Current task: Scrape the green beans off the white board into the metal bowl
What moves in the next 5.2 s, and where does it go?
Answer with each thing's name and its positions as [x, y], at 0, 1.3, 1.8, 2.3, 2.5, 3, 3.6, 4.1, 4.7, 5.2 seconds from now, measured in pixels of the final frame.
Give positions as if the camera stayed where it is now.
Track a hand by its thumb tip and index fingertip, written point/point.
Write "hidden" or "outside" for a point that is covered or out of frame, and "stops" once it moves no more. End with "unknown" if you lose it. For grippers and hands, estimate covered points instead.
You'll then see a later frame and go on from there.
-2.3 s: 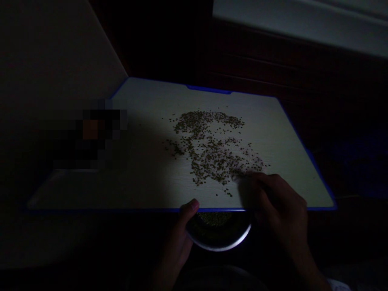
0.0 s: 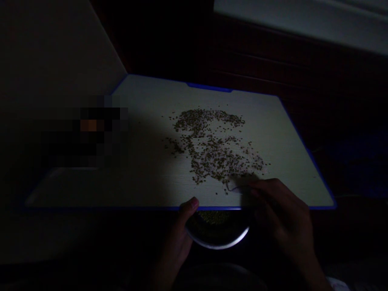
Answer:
small metal spoon: [242, 187] [244, 182] [232, 193] [226, 204] [230, 188] [223, 205] [248, 175] [229, 185] [238, 196] [235, 193]
left hand: [196, 199]/[196, 197] [198, 198]/[196, 194] [199, 198]/[196, 195] [198, 199]/[198, 200] [197, 197]/[196, 198] [198, 199]/[195, 204] [196, 197]/[194, 192] [198, 197]/[197, 198] [196, 198]/[195, 189] [194, 198]/[192, 188]
right hand: [257, 196]/[248, 190] [255, 195]/[247, 185] [246, 203]/[236, 198] [242, 212]/[231, 209] [244, 201]/[233, 195] [244, 212]/[229, 209] [260, 187]/[253, 179] [245, 198]/[233, 191] [250, 205]/[242, 202] [248, 204]/[241, 200]

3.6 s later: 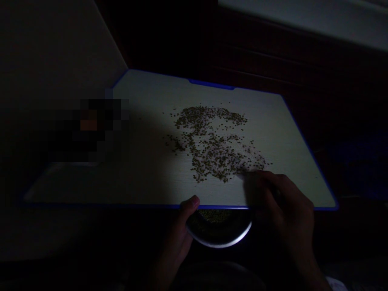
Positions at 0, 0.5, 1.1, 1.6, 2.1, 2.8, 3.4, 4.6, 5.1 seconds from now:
small metal spoon: [250, 175] [231, 184] [239, 195] [237, 193] [234, 194] [235, 190] [230, 201] [219, 193] [217, 200]
right hand: [262, 187]/[255, 179] [247, 197]/[235, 190] [252, 205]/[244, 201] [250, 203]/[242, 200] [249, 205]/[241, 202] [248, 202]/[240, 198] [244, 209]/[235, 206] [232, 203]/[224, 197] [229, 211]/[220, 206]

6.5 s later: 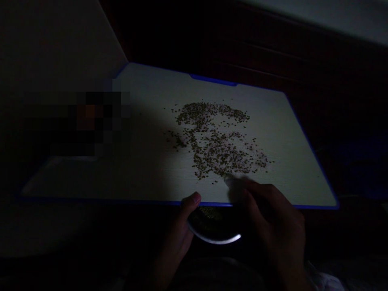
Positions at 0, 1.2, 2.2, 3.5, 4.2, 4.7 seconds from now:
small metal spoon: [239, 183] [221, 181] [226, 205] [238, 158] [239, 164] [252, 181]
left hand: [198, 194]/[198, 191] [198, 193]/[200, 193] [199, 195]/[194, 200] [199, 192]/[199, 193] [200, 193]/[199, 189] unknown
right hand: [247, 195]/[242, 187] [232, 194]/[221, 188] [245, 210]/[233, 212] [243, 163]/[235, 157] [249, 174]/[244, 170] [263, 187]/[258, 186]

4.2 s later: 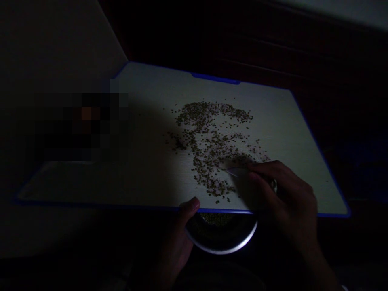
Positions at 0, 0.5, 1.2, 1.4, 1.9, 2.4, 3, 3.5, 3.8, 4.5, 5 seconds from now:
small metal spoon: [241, 169] [255, 186] [251, 193] [243, 193] [248, 190] [243, 205] [235, 205] [233, 197] [225, 207] [244, 194] [240, 199]
right hand: [252, 179]/[246, 176] [266, 193]/[261, 192] [260, 201]/[256, 199] [257, 204]/[250, 202] [262, 199]/[256, 198] [255, 215]/[248, 212] [248, 212]/[239, 210] [244, 208]/[237, 204] [239, 214]/[229, 213] [254, 207]/[249, 206] [250, 211]/[244, 208]

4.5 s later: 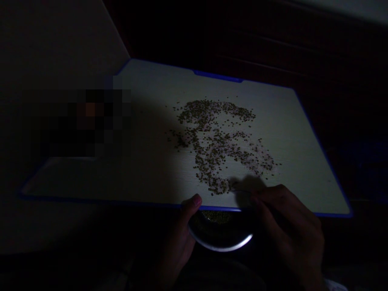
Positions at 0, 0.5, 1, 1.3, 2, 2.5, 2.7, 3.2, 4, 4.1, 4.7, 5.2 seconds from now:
small metal spoon: [246, 192] [242, 197] [230, 207] [239, 196] [236, 192] [235, 200] [231, 201] [233, 205] [225, 203] [224, 205] [241, 191] [233, 202]
left hand: [201, 194]/[200, 188] [200, 195]/[201, 195] stops
right hand: [255, 205]/[251, 204] [251, 209]/[245, 206] [247, 221]/[237, 216] [247, 205]/[241, 203] [248, 205]/[241, 203] [248, 211]/[240, 207] [246, 210]/[234, 206] [249, 214]/[239, 213] [241, 210]/[230, 208] [241, 214]/[230, 212] [247, 202]/[242, 199] [242, 208]/[232, 205]

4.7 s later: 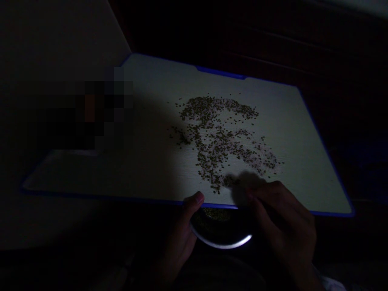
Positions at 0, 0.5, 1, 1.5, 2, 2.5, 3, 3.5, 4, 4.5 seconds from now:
small metal spoon: [244, 189] [236, 200] [226, 203] [234, 192] [225, 201] [246, 194] [254, 177] [252, 171] [261, 182] [249, 198]
left hand: [202, 194]/[203, 193] [203, 192]/[201, 194] [201, 194]/[203, 193] [202, 193]/[202, 196] [203, 193]/[201, 197] [201, 193]/[203, 189] [202, 192]/[200, 182] stops
right hand: [249, 200]/[244, 197] [244, 207]/[235, 203] [240, 213]/[231, 211] [242, 203]/[234, 199] [243, 209]/[230, 208] [262, 207]/[256, 205] [271, 191]/[264, 186] [267, 185]/[259, 180] [275, 196]/[271, 195] [266, 208]/[259, 206]

